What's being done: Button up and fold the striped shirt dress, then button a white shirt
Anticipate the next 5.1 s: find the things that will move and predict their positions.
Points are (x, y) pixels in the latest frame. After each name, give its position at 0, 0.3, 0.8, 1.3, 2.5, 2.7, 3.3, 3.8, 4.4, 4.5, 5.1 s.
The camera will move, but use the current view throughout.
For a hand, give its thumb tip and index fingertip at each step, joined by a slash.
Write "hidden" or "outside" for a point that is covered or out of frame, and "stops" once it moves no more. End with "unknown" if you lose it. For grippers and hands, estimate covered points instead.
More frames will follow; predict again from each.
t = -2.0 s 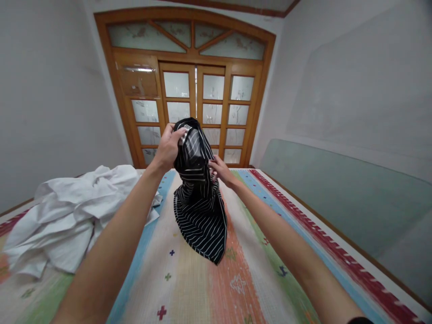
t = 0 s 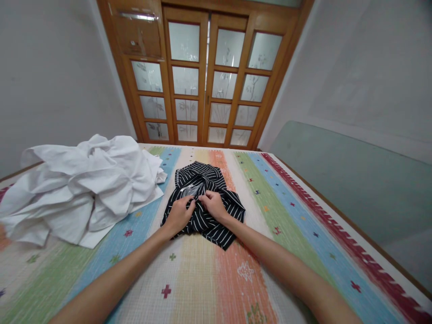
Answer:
left hand: (194, 202)/(198, 201) (190, 198)/(192, 200) (162, 184)/(164, 187) (175, 186)/(172, 193) (196, 197)/(198, 202) (193, 194)/(196, 193) (182, 182)/(183, 182) (188, 199)/(193, 188) (196, 200)/(200, 201) (195, 201)/(199, 202) (194, 194)/(197, 193)
right hand: (199, 197)/(204, 204) (196, 201)/(202, 205) (220, 178)/(222, 187) (194, 189)/(199, 204) (198, 193)/(201, 198) (205, 189)/(207, 196) (205, 180)/(206, 201) (200, 186)/(204, 195) (196, 196)/(200, 202) stops

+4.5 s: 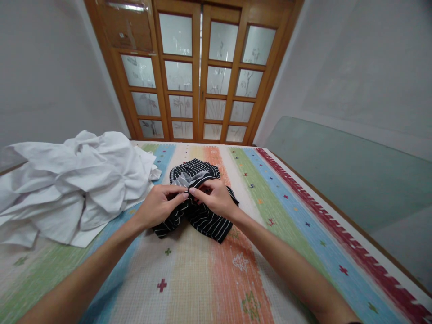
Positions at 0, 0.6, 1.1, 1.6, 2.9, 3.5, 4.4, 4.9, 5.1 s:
black-and-white striped shirt dress: (195, 200) (194, 201) (194, 201) (194, 203) (186, 214) (186, 220) (189, 209) (182, 221) (182, 219)
left hand: (189, 195)/(193, 196) (188, 188)/(191, 187) (189, 190)/(194, 191) (186, 186)/(190, 188) (165, 190)/(165, 198) (189, 196)/(187, 203) (168, 176)/(165, 184) (154, 166)/(156, 172) (159, 179)/(157, 180)
right hand: (190, 191)/(195, 198) (190, 191)/(195, 196) (192, 190)/(195, 194) (214, 173)/(217, 177) (196, 181)/(200, 189) (192, 191)/(194, 200) (233, 156)/(232, 164) (192, 194)/(190, 192) (197, 189)/(200, 190)

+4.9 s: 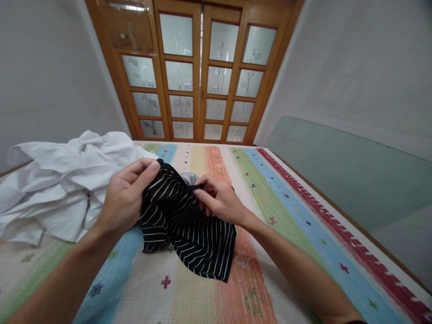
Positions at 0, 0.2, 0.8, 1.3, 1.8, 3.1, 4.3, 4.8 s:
black-and-white striped shirt dress: (186, 219) (186, 217) (189, 224) (189, 224) (189, 224) (190, 223) (188, 210) (190, 212)
left hand: (159, 165)/(161, 171) (163, 179)/(161, 180) (190, 197)/(191, 195) (188, 193)/(191, 198) (190, 192)/(195, 196) (189, 197)/(199, 197) (161, 181)/(171, 177) (193, 196)/(193, 198)
right hand: (196, 193)/(193, 191) (200, 188)/(203, 189) (197, 194)/(192, 188) (194, 193)/(191, 185) (194, 196)/(193, 185) (201, 190)/(196, 182) (198, 187)/(198, 193) (195, 191)/(196, 184)

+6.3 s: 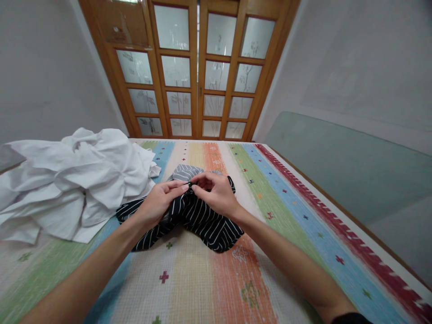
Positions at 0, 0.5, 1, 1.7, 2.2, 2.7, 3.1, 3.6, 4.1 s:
black-and-white striped shirt dress: (188, 209) (188, 209) (189, 197) (183, 208) (185, 211) stops
left hand: (192, 189)/(194, 189) (195, 194)/(194, 191) (174, 179)/(171, 175) (170, 173)/(165, 175) (186, 192)/(190, 189) (188, 191)/(189, 195) (189, 190)/(190, 195) (191, 193)/(191, 198) (194, 197)/(190, 195)
right hand: (193, 188)/(190, 185) (192, 188)/(192, 186) (231, 154)/(229, 152) (193, 192)/(191, 191) (193, 187)/(190, 187) (191, 191)/(191, 183) (192, 192)/(193, 182) (191, 195)/(190, 187) (193, 195)/(190, 185)

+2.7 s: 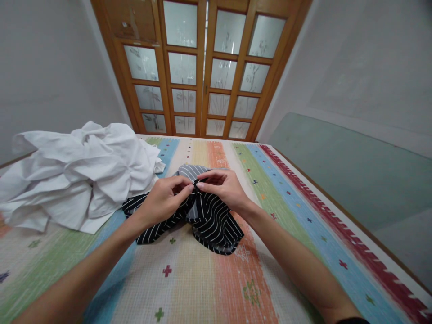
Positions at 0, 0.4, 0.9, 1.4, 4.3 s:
black-and-white striped shirt dress: (191, 208) (190, 208) (191, 208) (191, 209) (94, 149)
left hand: (194, 187)/(195, 192) (195, 187)/(196, 192) (197, 190)/(197, 195) (200, 193)/(196, 192) (105, 143)/(90, 139)
right hand: (197, 188)/(197, 180) (198, 189)/(199, 180) (197, 192)/(196, 184) (200, 192)/(196, 182) (198, 194)/(193, 198)

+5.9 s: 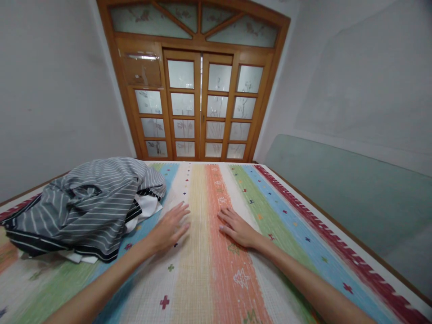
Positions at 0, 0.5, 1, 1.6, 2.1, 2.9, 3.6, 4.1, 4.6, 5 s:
left hand: (187, 226)/(191, 214) (197, 240)/(202, 221) stops

